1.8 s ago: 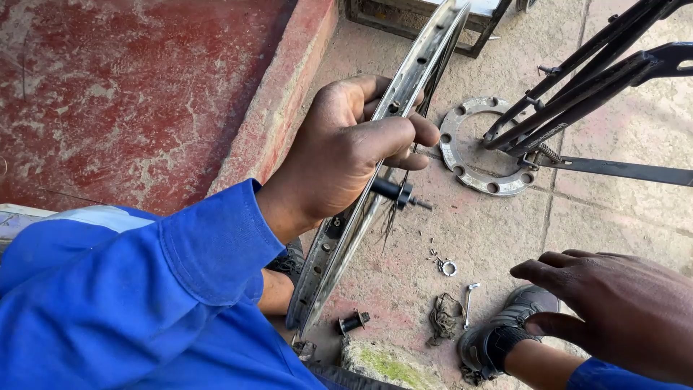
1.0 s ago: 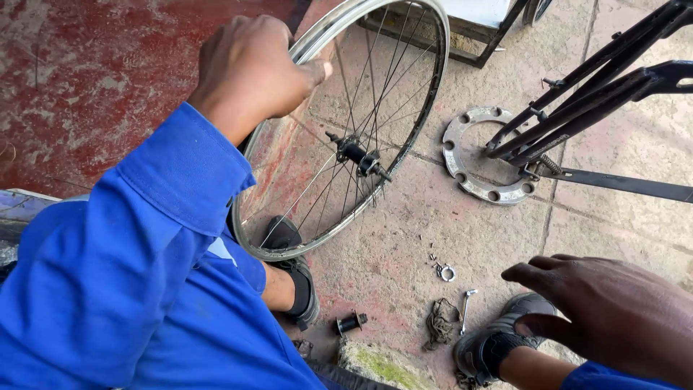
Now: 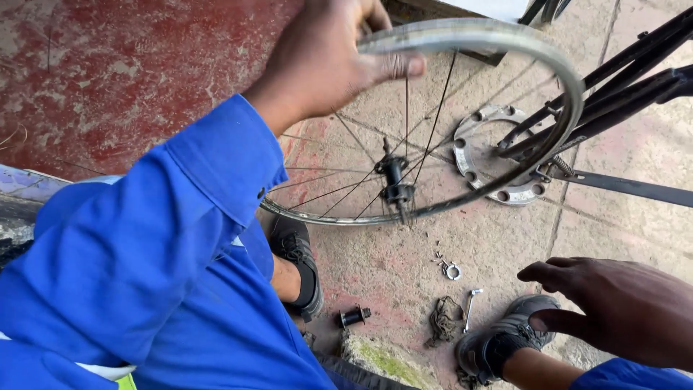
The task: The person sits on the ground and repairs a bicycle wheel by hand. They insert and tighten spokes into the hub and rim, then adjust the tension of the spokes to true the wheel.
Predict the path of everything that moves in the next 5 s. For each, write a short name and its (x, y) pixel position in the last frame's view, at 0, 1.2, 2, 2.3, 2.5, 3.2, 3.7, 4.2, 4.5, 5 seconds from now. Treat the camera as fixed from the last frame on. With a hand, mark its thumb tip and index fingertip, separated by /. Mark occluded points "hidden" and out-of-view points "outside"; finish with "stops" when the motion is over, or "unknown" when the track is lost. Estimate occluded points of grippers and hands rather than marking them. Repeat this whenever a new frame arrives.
silver spoked bicycle wheel with black hub: (398, 157) hidden (401, 165) (397, 158) (391, 154) (383, 143) (377, 135) (376, 133) (390, 126) (393, 99)
right hand: (529, 316)/(519, 277) (478, 260)/(481, 228) (455, 258)/(461, 239) (412, 234)/(424, 215) (406, 210)/(411, 210) (428, 166)/(426, 163) (415, 140)/(426, 134) (395, 158)/(399, 149) (410, 151)/(416, 149) (399, 147)/(400, 139)

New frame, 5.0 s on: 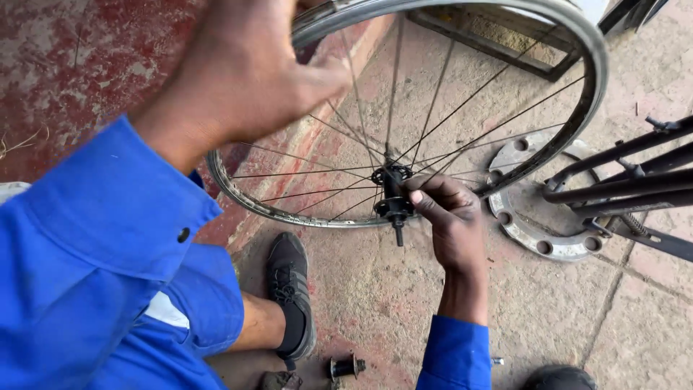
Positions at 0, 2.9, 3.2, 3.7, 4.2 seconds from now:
silver spoked bicycle wheel with black hub: (395, 157) (372, 165) stops
left hand: (349, 54)/(339, 30) (377, 57)/(349, 60) (388, 66)/(360, 64) (391, 71)/(360, 70) (397, 73)/(370, 71)
right hand: (413, 196)/(414, 187) (405, 177)/(407, 196) (412, 182)/(419, 194) (436, 183)/(430, 177) (466, 189)/(430, 205)

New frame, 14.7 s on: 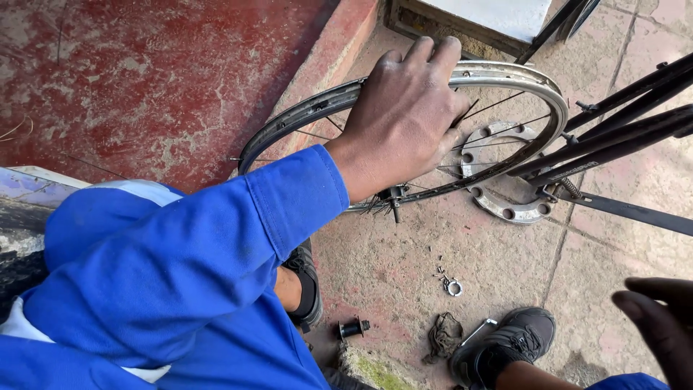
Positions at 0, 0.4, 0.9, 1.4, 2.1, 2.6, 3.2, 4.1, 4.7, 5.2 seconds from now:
silver spoked bicycle wheel with black hub: (398, 163) (401, 168) (423, 176) (418, 177) (420, 178) (416, 189) (438, 205) (421, 199) (415, 199) (424, 207)
left hand: (477, 128)/(441, 118) (437, 124)/(433, 124) (446, 148)/(423, 141) (441, 126)/(428, 127) (453, 148)/(446, 143) (455, 165)/(455, 159) (490, 199)/(488, 187) (413, 133)/(372, 139) (441, 122)/(459, 75) (454, 135)/(476, 100)
right hand: (619, 300)/(625, 290) (596, 265)/(606, 263) (606, 260)/(616, 258) (583, 261)/(596, 253) (562, 262)/(576, 256) (538, 261)/(556, 260) (474, 263)/(484, 222) (488, 232)/(466, 233) (481, 231)/(460, 232) (498, 215)/(477, 218)

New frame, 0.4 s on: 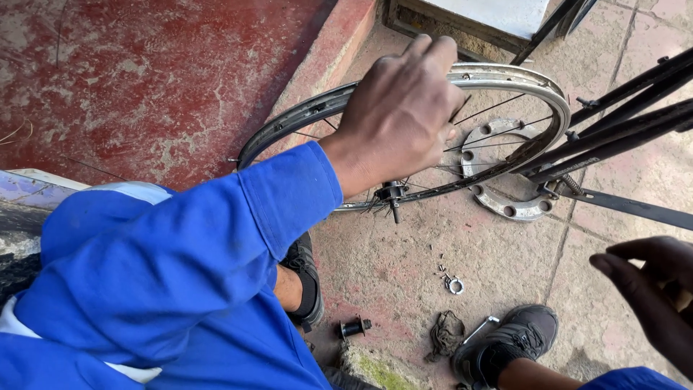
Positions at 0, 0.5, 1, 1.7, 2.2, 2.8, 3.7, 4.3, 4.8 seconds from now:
silver spoked bicycle wheel with black hub: (398, 163) (421, 170) (415, 171) (417, 172) (414, 183) (436, 199) (419, 193) (413, 193) (422, 201)
left hand: (435, 117)/(430, 117) (443, 141)/(420, 134) (438, 119)/(425, 121) (450, 141)/(443, 136) (453, 158)/(453, 152) (488, 192)/(486, 180) (410, 126)/(368, 133) (438, 115)/(456, 66) (451, 127)/(473, 91)
right hand: (597, 259)/(607, 256) (607, 253)/(617, 251) (583, 254)/(596, 246) (562, 256)/(577, 249) (538, 254)/(556, 254) (473, 257)/(483, 216) (487, 227)/(465, 228) (480, 225)/(459, 227) (497, 209)/(476, 212)

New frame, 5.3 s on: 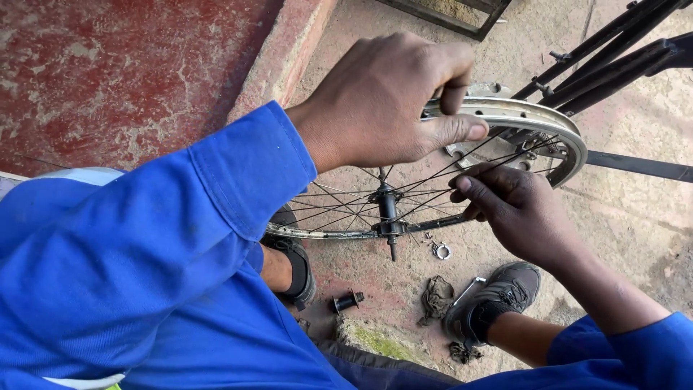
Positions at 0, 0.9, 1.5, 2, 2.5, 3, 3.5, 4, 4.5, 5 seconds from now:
silver spoked bicycle wheel with black hub: (398, 188) (407, 195) (394, 195) (386, 190) (382, 181) (377, 181) (376, 173) (375, 171) (381, 172) (382, 152)
left hand: (482, 133)/(446, 108) (481, 155)/(469, 137) (483, 159)/(465, 146) (475, 150)/(461, 136) (465, 124)/(453, 117) (466, 118)/(453, 111) (447, 95)/(431, 87) (452, 98)/(439, 96) (452, 105)/(441, 101) (406, 57)/(444, 48)
right hand: (458, 182)/(454, 194) (432, 222)/(424, 214) (418, 230)/(415, 229) (421, 212)/(423, 207) (413, 219)/(400, 205) (419, 215)/(420, 217) (492, 126)/(504, 123) (436, 132)/(424, 119) (437, 142)/(414, 150) (406, 117)/(406, 130)

